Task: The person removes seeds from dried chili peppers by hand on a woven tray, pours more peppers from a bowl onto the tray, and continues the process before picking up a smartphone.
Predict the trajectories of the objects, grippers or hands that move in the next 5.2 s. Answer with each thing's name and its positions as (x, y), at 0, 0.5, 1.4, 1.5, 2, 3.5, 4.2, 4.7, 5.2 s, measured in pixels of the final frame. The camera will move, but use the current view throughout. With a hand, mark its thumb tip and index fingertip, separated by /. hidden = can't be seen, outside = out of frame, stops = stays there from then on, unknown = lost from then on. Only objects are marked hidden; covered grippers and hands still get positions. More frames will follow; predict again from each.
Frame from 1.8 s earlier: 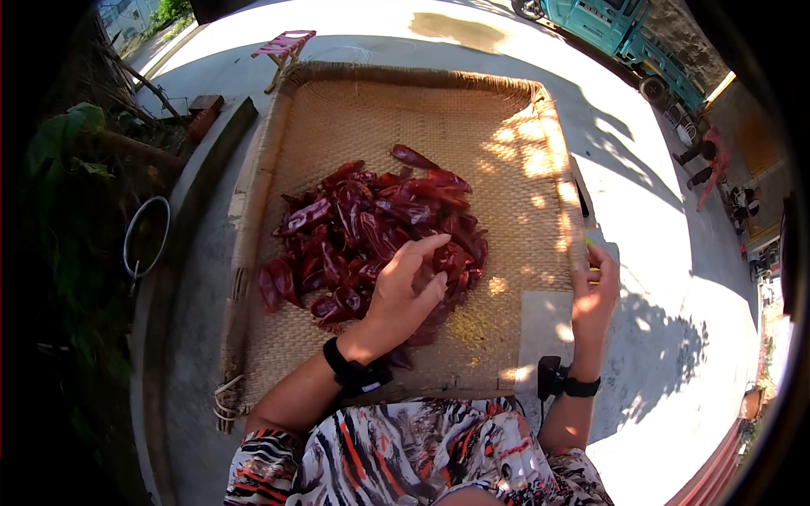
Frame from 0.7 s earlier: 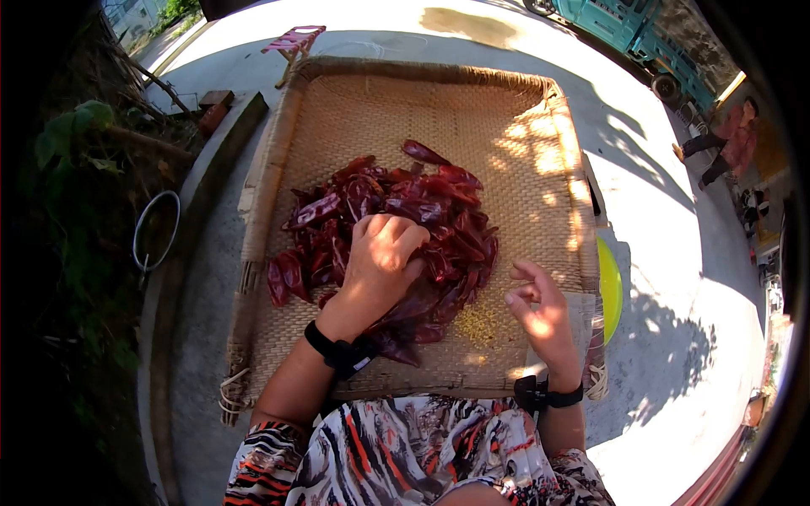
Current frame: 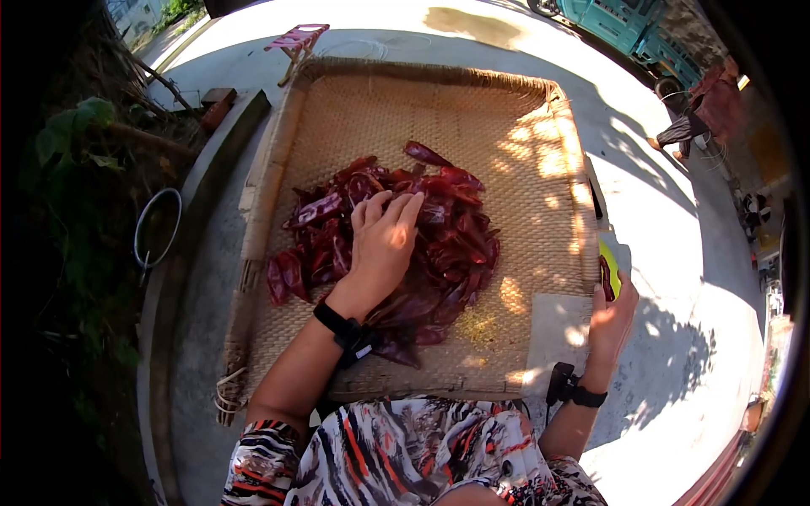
long red dried chili: hidden hidden (468, 239) (471, 238) (472, 256) hidden hidden hidden hidden
bright red dried chili: hidden hidden hidden hidden hidden hidden (446, 256) (576, 265) hidden
left hand: (405, 227)/(419, 198) (467, 282)/(476, 265) (436, 268)/(439, 246) (437, 258)/(437, 240) (466, 274)/(461, 254) (385, 227)/(380, 218) (424, 245)/(417, 228) (360, 232)/(357, 205) (286, 245)/(281, 226)
right hand: (606, 287)/(623, 271) (493, 291)/(502, 260) (478, 257)/(499, 228) (478, 257)/(493, 235) (484, 266)/(480, 253) (534, 247)/(542, 215) (461, 260)/(457, 246) (578, 273)/(583, 263) (526, 257)/(532, 228)

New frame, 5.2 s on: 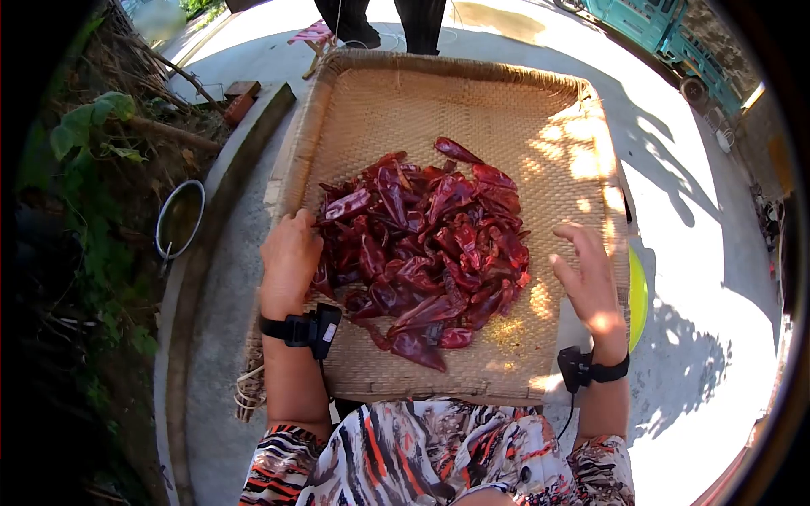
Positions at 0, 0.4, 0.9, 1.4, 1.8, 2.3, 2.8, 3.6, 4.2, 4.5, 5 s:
small bunch of dried chilies: hidden hidden (493, 221) (483, 252) (467, 274) (650, 265) hidden hidden hidden hidden hidden
dark red dried chili: hidden hidden hidden hidden hidden (400, 229) (490, 281) hidden hidden hidden hidden
long red dried chili: hidden hidden hidden hidden hidden hidden hidden hidden (593, 262) (641, 292) hidden
left hand: (312, 241)/(307, 222) (314, 280)/(310, 260) (362, 285)/(357, 265) (422, 266)/(424, 248) (444, 289)/(451, 261) (414, 238)/(409, 224) (475, 282)/(474, 264) (408, 235)/(407, 224) (425, 212)/(433, 186) (417, 215)/(424, 198) (459, 282)/(457, 254)
right hand: (557, 261)/(564, 232) (463, 203)/(436, 181) (487, 246)/(488, 222) (483, 270)/(478, 249) (474, 286)/(481, 270) (651, 276)/(661, 270) (500, 296)/(499, 266) (538, 306)/(537, 273) (616, 274)/(625, 253) (662, 289)/(681, 275) (519, 307)/(516, 278)

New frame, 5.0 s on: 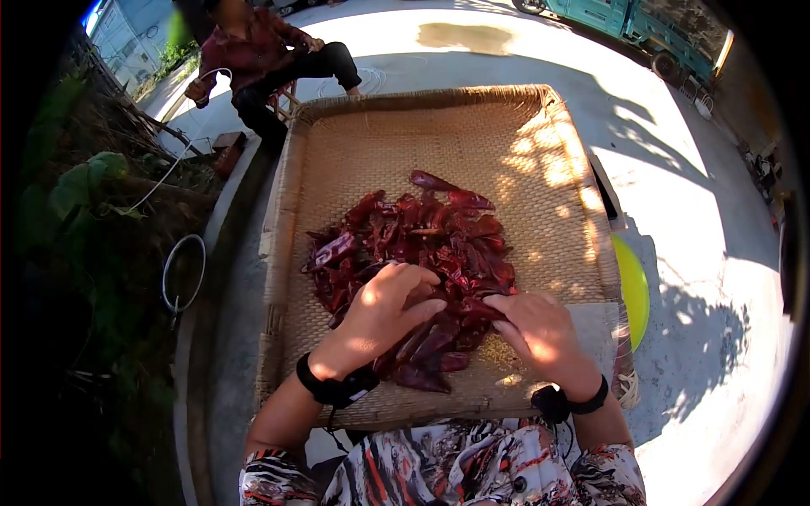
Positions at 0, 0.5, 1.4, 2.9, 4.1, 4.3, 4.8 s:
long dark red dried chili: hidden hidden hidden hidden (465, 285) (482, 302) hidden
left hand: (439, 308)/(434, 283) (394, 270)/(390, 255) (443, 326)/(435, 314) (374, 291)/(371, 270) (435, 292)/(449, 268) (450, 315)/(461, 286) (310, 244)/(319, 236)
right hand: (501, 324)/(493, 297) (604, 292)/(609, 265) (594, 277)/(596, 262) (552, 306)/(556, 275) (506, 312)/(505, 276) (503, 317)/(501, 291) (642, 282)/(662, 257)

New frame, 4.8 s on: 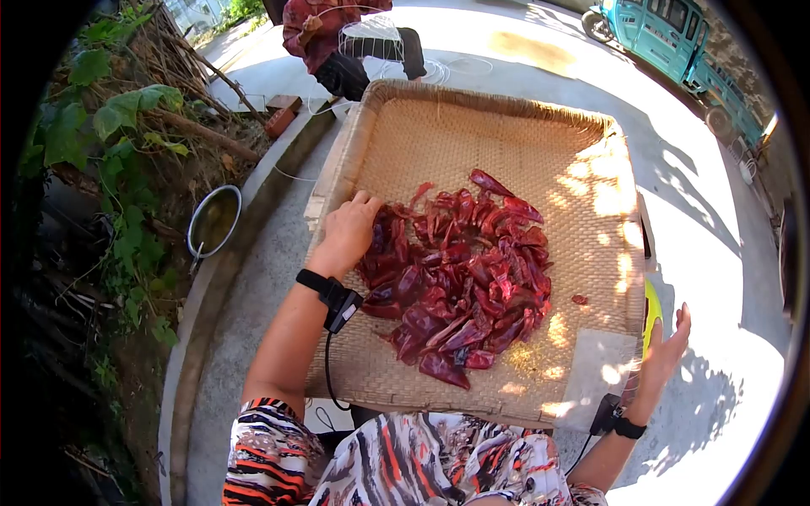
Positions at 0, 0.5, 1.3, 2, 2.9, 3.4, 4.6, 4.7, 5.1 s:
handful of red dried chilies: hidden hidden hidden hidden (443, 260) (378, 285) (377, 300) (389, 304) (391, 302)
left hand: (363, 216)/(374, 210) (405, 243)/(403, 234) (459, 194)/(464, 186) (469, 202)/(475, 190) (439, 277)/(443, 227) (395, 294)/(387, 279) (389, 313)/(379, 297) (383, 324)/(379, 300) (378, 310)/(377, 287)
right hand: (663, 322)/(686, 303) (553, 326)/(561, 293) (661, 320)/(680, 302) (583, 316)/(594, 287) (515, 342)/(512, 320) (492, 331)/(497, 317) (427, 339)/(422, 310) (425, 339)/(421, 315) (438, 338)/(436, 314)

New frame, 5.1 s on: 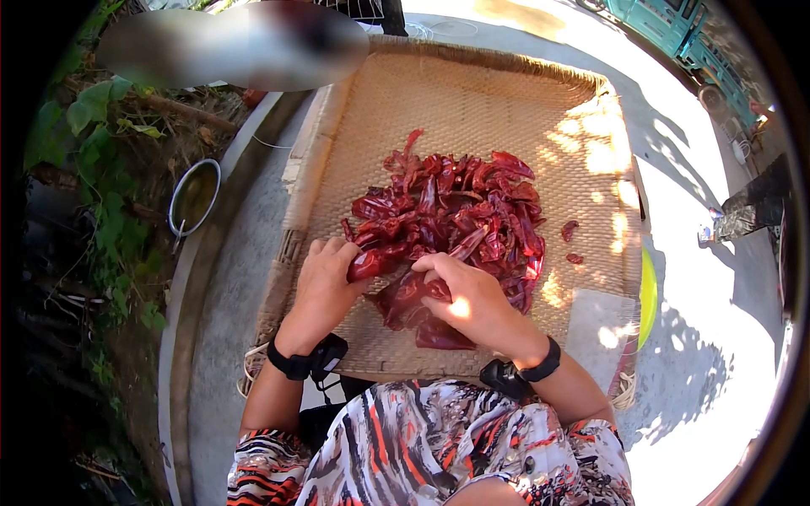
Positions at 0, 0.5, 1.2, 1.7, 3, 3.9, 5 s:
smartphone in white patterned case: (642, 202) (642, 202) (642, 202) (642, 202) (635, 186) (706, 255) (500, 260)
handful of red dried chilies: (375, 262) (453, 255) (465, 262) (474, 270) (307, 182) (453, 288) (434, 218)
few purple-red dried chilies: (437, 290) (554, 227) (533, 250) (519, 260) (578, 244) stops
left hand: (362, 272)/(359, 247) (448, 275)/(445, 245) (481, 276)/(479, 251) (459, 283)/(478, 256) (320, 180)/(313, 174) (441, 304)/(446, 273) (445, 222)/(443, 194)
right hand: (426, 299)/(423, 273) (538, 232)/(545, 227) (534, 225)/(522, 216) (517, 237)/(503, 227) (624, 199)/(640, 182) (712, 322)/(694, 248) (491, 329)/(518, 245)

